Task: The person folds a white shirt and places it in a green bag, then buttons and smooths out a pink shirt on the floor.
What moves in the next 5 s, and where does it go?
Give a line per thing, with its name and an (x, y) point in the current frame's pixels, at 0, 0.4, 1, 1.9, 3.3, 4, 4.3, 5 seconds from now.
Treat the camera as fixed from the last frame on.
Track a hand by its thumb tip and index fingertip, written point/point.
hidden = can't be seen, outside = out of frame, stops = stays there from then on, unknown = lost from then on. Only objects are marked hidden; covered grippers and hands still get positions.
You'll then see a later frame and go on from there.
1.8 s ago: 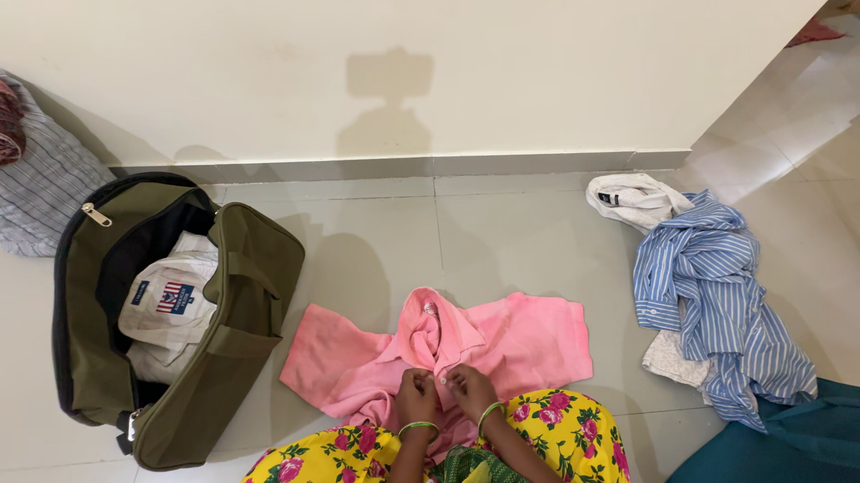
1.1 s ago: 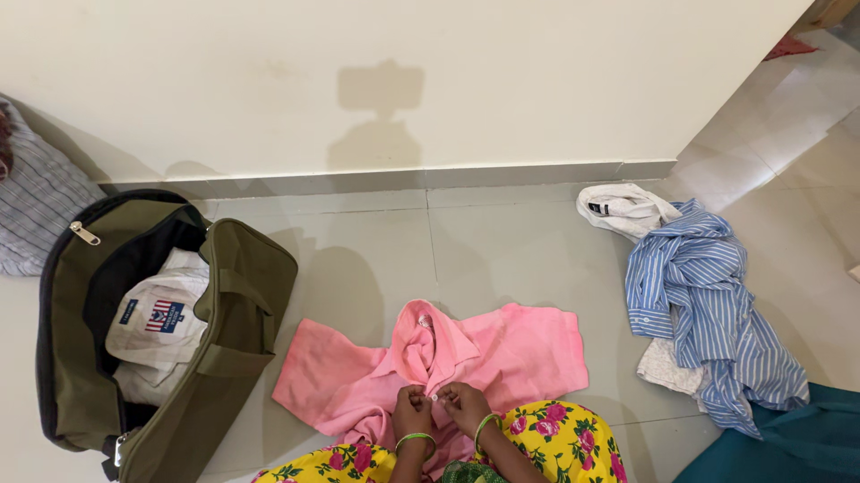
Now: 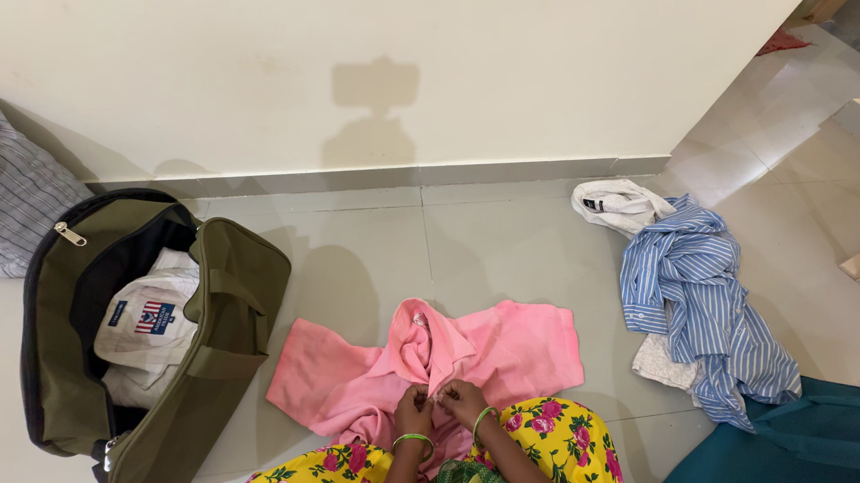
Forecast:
pink short-sleeved shirt: (426, 382) (430, 377) (430, 382) (416, 375) (397, 359) (419, 336) (422, 335) (440, 327)
left hand: (432, 397)/(429, 389) (429, 393)/(422, 383) (415, 390)/(408, 374) (389, 368)/(372, 354) (380, 441)/(361, 402) (388, 417)/(366, 370) (388, 417)/(369, 378) (384, 405)/(370, 385)
right hand: (440, 396)/(441, 398) (487, 359)/(495, 351) (450, 415)/(451, 376) (446, 379)/(428, 345) (448, 444)/(439, 406) (469, 373)/(469, 341) (460, 416)/(462, 406) (491, 384)/(495, 356)

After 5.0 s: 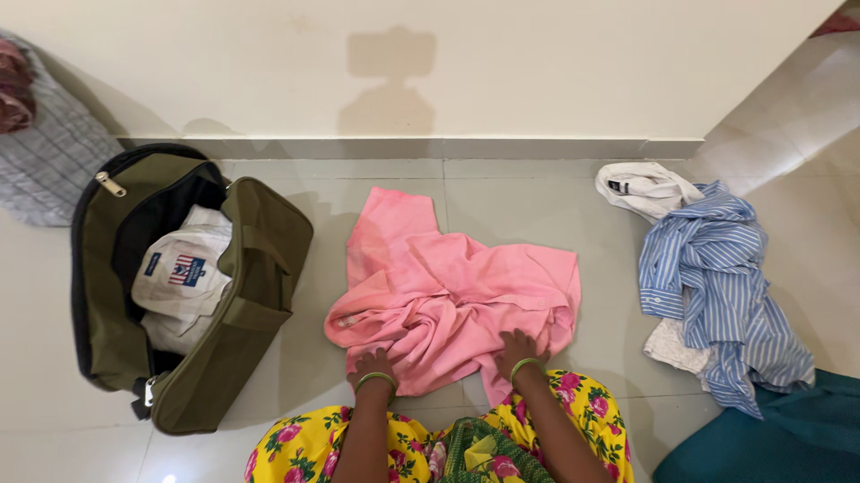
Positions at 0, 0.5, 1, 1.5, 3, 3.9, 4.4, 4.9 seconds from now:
pink short-sleeved shirt: (450, 301) (450, 300) (451, 302) (448, 301) (446, 303) (450, 301) (449, 305) (431, 331)
left hand: (391, 372)/(378, 352) (389, 369)/(373, 347) (390, 371)/(370, 342) (389, 371)/(367, 341) (385, 384)/(364, 341) (380, 335)/(372, 332) (312, 268)/(306, 272) outside
right hand: (497, 359)/(503, 332) (495, 343)/(509, 319) (501, 333)/(518, 313) (542, 321)/(547, 318) (484, 403)/(494, 340) (564, 332)/(561, 326) (637, 299)/(639, 283) outside

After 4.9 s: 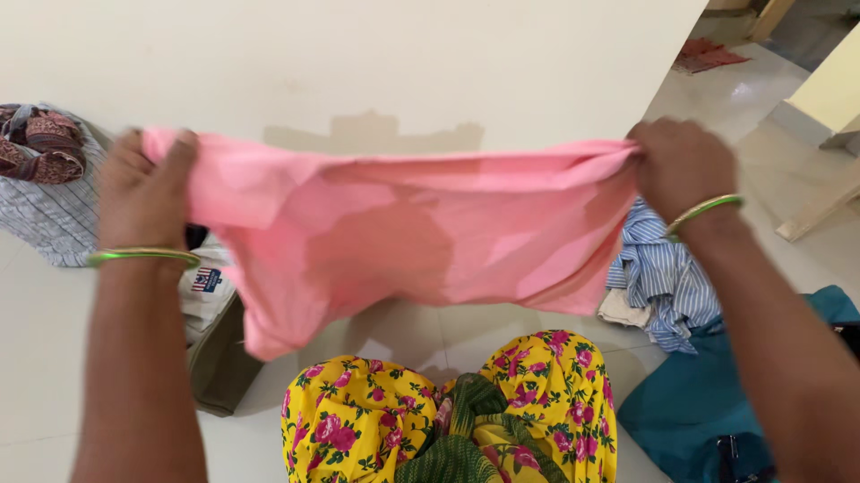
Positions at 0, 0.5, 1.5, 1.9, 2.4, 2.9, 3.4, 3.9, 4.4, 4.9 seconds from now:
pink short-sleeved shirt: (410, 231) (415, 258) (438, 273) (438, 281) (438, 277) (440, 278) (441, 276) (447, 207) (440, 199) (441, 228)
left hand: (186, 135)/(183, 148) (257, 140)/(242, 153) (367, 314)/(361, 289) (351, 355)/(339, 336) (346, 349)/(325, 337) (345, 349)/(320, 341) (344, 330)/(338, 337) (296, 215)/(298, 213) (229, 187)/(236, 188) (285, 149)/(283, 156)
right hand: (644, 153)/(639, 149) (634, 161)/(630, 142) (534, 314)/(530, 296) (560, 322)/(568, 312) (561, 313)/(573, 310) (563, 317)/(569, 321) (567, 297)/(573, 297) (625, 179)/(637, 174) (719, 158)/(731, 152) (613, 134)/(614, 129)

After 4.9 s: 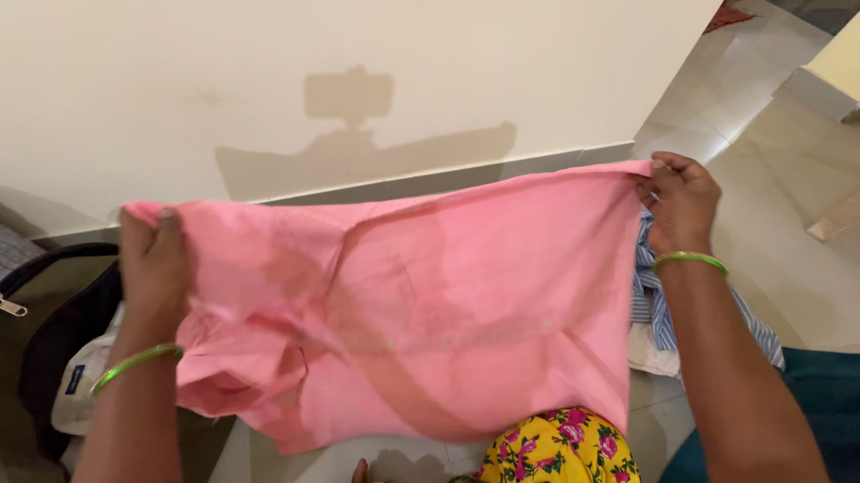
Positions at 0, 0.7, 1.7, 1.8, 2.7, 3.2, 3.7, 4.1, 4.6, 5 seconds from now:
pink short-sleeved shirt: (417, 315) (379, 223) (413, 324) (415, 327) (410, 328) stops
left hand: (170, 210)/(169, 220) (138, 243)/(134, 243) (310, 403)/(305, 384) (319, 415)/(314, 381) (298, 420)/(295, 406) (377, 386)/(362, 354) (382, 391)/(359, 360) (375, 388)/(350, 368) (371, 391)/(347, 374) (371, 393)/(348, 378)
right hand: (655, 163)/(657, 155) (660, 199)/(661, 198) (552, 353)/(546, 336) (544, 365)/(533, 342) (561, 360)/(560, 338) (565, 327)/(576, 318) (558, 322)/(568, 322) (558, 321)/(566, 321) (564, 323)/(567, 322) (559, 315)/(553, 312)

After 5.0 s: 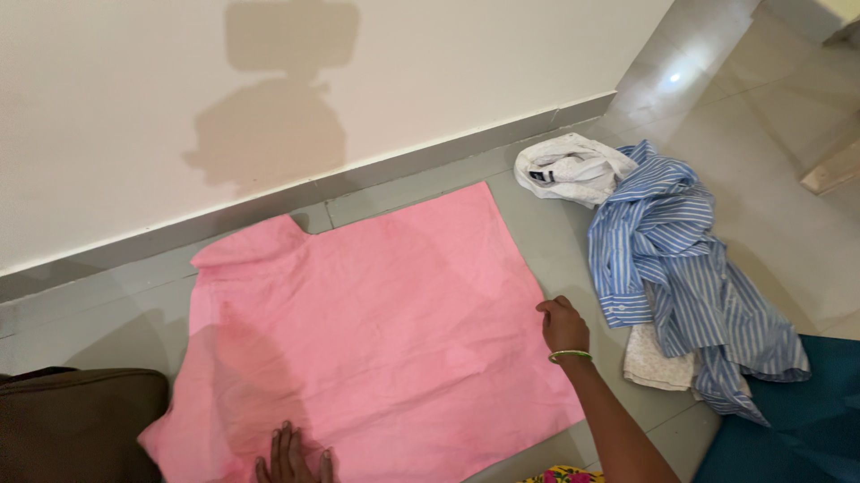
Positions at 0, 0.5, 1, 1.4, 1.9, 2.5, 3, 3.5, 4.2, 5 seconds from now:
left hand: (326, 444)/(294, 429) (323, 445)/(295, 428) (321, 448)/(294, 431) (321, 450)/(292, 433) (320, 449)/(293, 434) (319, 451)/(293, 434) (319, 450)/(292, 434) (318, 453)/(293, 438) (321, 452)/(295, 435) (308, 458)/(285, 443)
right hand: (547, 312)/(540, 310) (486, 341)/(470, 319) (500, 322)/(499, 289) (534, 295)/(538, 277) (514, 282)/(523, 279) (520, 284)/(529, 282) (541, 276)/(539, 268) (502, 381)/(510, 372) (598, 401)/(606, 388) (491, 236)/(489, 228)

